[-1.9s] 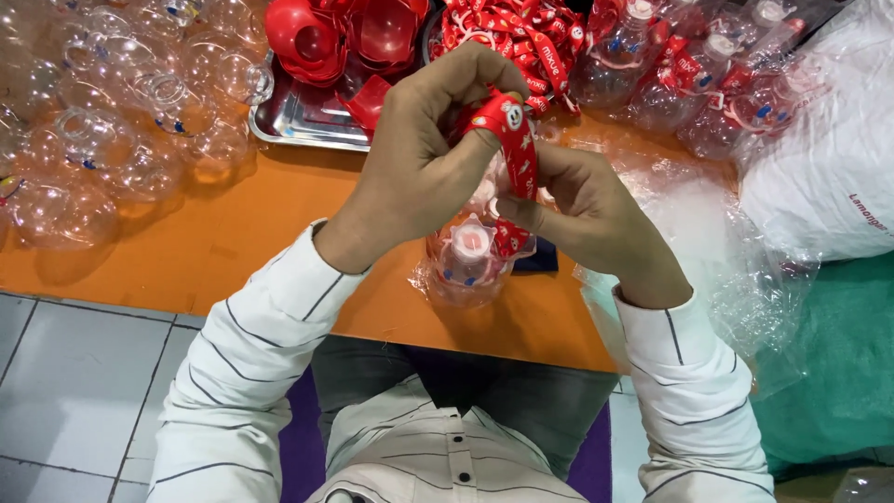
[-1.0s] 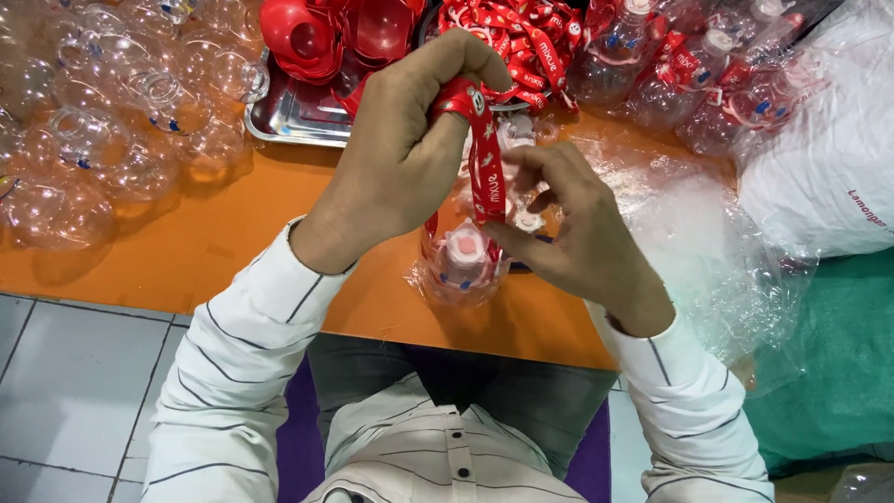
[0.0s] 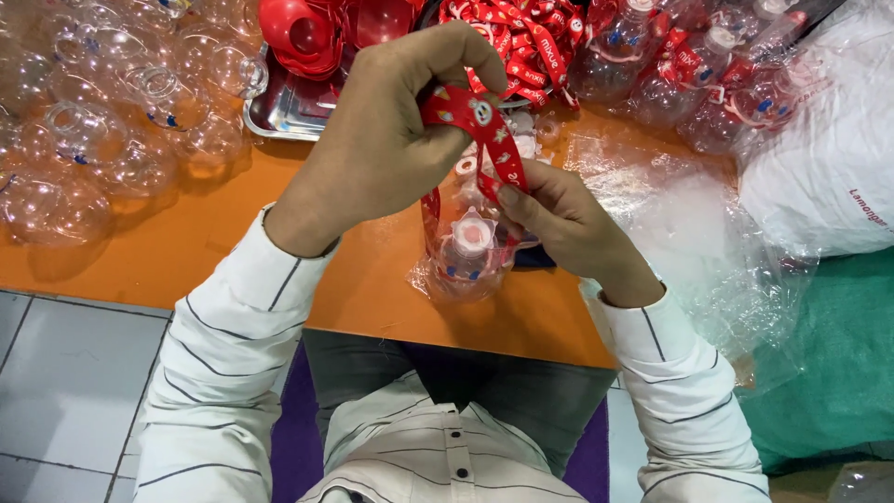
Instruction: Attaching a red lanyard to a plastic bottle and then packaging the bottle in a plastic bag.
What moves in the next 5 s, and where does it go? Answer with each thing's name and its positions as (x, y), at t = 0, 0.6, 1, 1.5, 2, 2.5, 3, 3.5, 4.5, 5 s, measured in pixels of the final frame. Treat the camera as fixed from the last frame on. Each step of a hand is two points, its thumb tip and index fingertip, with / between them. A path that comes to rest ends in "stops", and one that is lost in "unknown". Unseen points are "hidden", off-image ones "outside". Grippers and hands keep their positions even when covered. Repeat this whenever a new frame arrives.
red printed lanyard: (489, 137) (499, 148) (504, 126) (520, 141) (524, 150) (522, 148) (525, 135) (525, 127) (524, 134) (535, 130)
left hand: (443, 129)/(497, 97) (465, 166)/(486, 130) (431, 109)/(454, 92) (466, 162)/(516, 116) (457, 167)/(502, 127) (508, 190)/(507, 141) (501, 152)/(481, 125) (501, 155)/(522, 94) (451, 158)/(517, 101) (512, 168)/(533, 113)
right hand: (503, 194)/(487, 200) (546, 175)/(557, 157) (550, 168)/(547, 151) (557, 184)/(572, 136) (557, 170)/(581, 140) (561, 165)/(570, 141) (544, 153)/(538, 153) (576, 137)/(549, 104) (542, 147)/(528, 109) (560, 119)/(551, 89)

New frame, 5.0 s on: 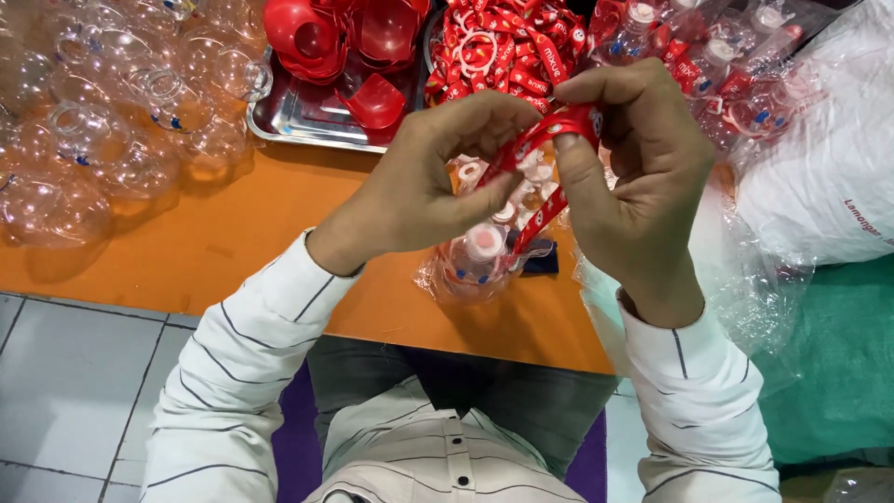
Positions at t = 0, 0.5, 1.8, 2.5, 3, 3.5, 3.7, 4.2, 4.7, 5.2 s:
red printed lanyard: (545, 137) (520, 126) (534, 216) (525, 221) (542, 142) (533, 142) (537, 130) (551, 128) (570, 143) (557, 141)
left hand: (522, 174)/(543, 120) (501, 136)/(516, 107) (480, 230)/(484, 229) (497, 215)/(527, 213) (550, 132)/(541, 147) (527, 116)/(574, 106) (509, 122)/(559, 102) (548, 125)/(591, 108) (509, 156)/(550, 60) (525, 224)/(514, 192)
right hand: (571, 127)/(562, 97) (558, 128)/(553, 86) (528, 264)/(521, 262) (527, 269)/(527, 248) (531, 180)/(568, 92) (497, 225)/(514, 191) (516, 211)/(508, 170) (508, 176)/(502, 163) (535, 115)/(516, 106) (529, 90)/(496, 107)

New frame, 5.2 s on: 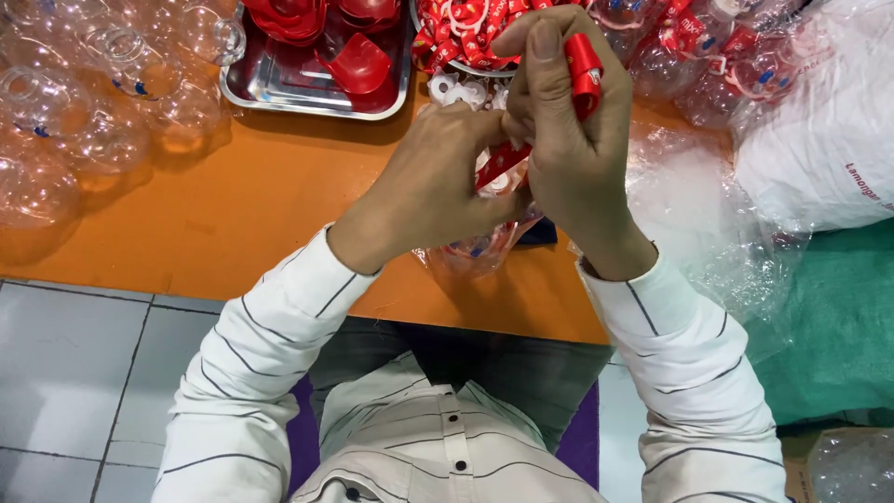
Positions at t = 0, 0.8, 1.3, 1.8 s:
red printed lanyard: (566, 101) (561, 140) (550, 159) (543, 142)
left hand: (527, 194)/(516, 160) (513, 186)/(471, 169) (492, 195)/(488, 184) (489, 172)/(481, 166)
right hand: (540, 37)/(500, 60) (551, 64)/(500, 90) (597, 39)/(539, 68) (601, 25)/(538, 53)

